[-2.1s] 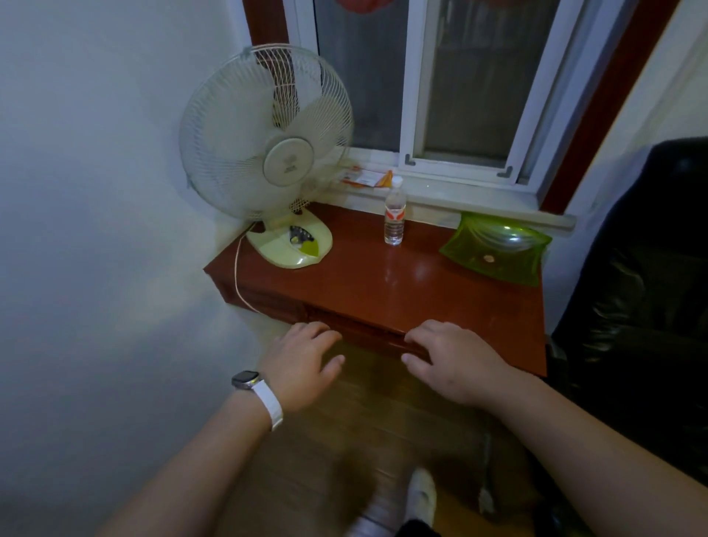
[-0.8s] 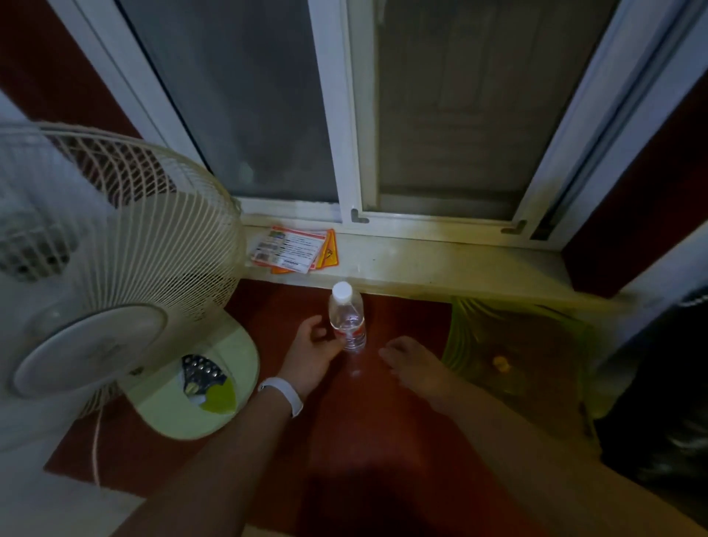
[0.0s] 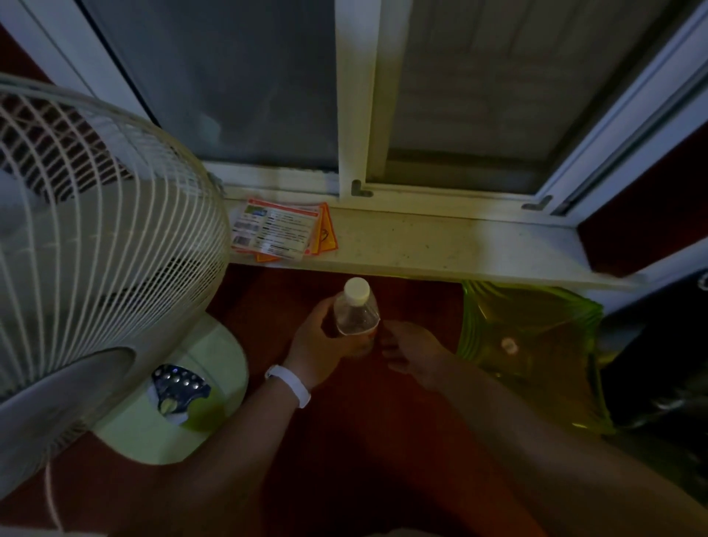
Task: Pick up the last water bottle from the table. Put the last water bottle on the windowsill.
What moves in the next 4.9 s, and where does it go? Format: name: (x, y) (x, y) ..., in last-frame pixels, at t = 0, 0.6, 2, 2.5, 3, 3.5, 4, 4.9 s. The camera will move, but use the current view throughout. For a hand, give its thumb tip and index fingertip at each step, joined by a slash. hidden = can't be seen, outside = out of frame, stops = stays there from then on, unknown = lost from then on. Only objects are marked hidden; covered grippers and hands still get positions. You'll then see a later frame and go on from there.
clear water bottle with white cap and red label: (356, 318) (436, 320) hidden hidden hidden hidden hidden hidden
left hand: (371, 337)/(354, 298) (448, 349)/(440, 300) unknown
right hand: (381, 321)/(378, 328) (453, 333)/(432, 335) unknown

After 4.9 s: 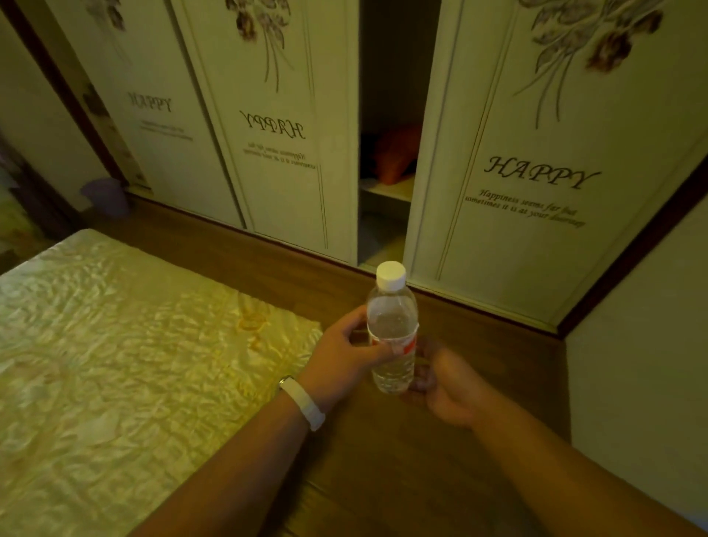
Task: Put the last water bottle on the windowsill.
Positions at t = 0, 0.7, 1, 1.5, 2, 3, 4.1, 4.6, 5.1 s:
clear water bottle with white cap and red label: (392, 330) (424, 186) (416, 161) (362, 139) (296, 118) (201, 103) (68, 92) (28, 72) outside
left hand: (404, 349)/(393, 308) (440, 182)/(430, 172) (430, 154)/(420, 147) (366, 135)/(362, 126) (302, 108)/(296, 106) (209, 95)/(199, 92) (73, 82)/(62, 82) (33, 67)/(24, 64) outside
right hand: (411, 339)/(392, 347) (435, 203)/(422, 213) (426, 173)/(415, 183) (374, 146)/(367, 152) (308, 128)/(304, 137) (214, 111)/(210, 117) (82, 99)/(81, 107) (43, 80)/(40, 85) (1, 88)/(4, 97)

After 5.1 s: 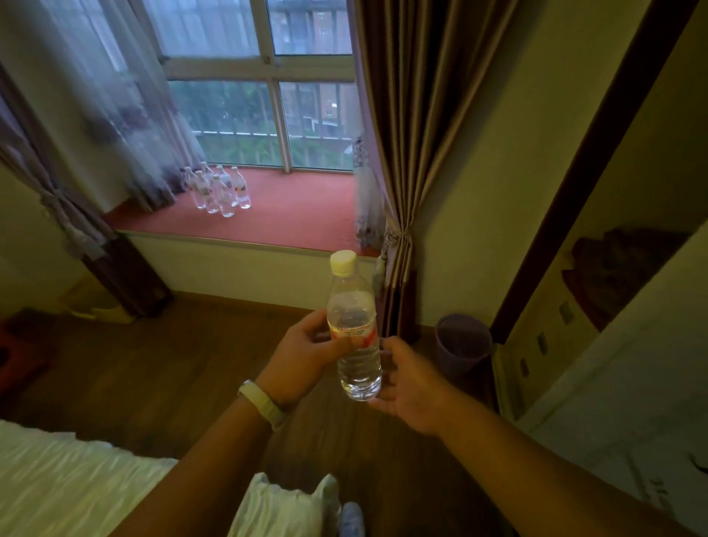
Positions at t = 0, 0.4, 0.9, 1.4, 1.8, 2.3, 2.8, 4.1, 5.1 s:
clear water bottle with white cap and red label: (353, 328) (302, 242) (262, 213) (249, 169) (206, 177) (144, 158) (140, 157) (171, 171) (187, 191)
left hand: (359, 340)/(356, 312) (302, 243)/(304, 231) (265, 207)/(262, 200) (259, 156)/(250, 156) (213, 164)/(204, 165) (146, 150)/(140, 147) (143, 150)/(138, 146) (164, 171)/(171, 167) (182, 197)/(188, 188)
right hand: (373, 341)/(366, 350) (320, 254)/(317, 270) (281, 224)/(276, 236) (264, 183)/(258, 193) (221, 187)/(219, 199) (160, 168)/(161, 181) (153, 165)/(152, 176) (179, 176)/(176, 175) (197, 201)/(196, 203)

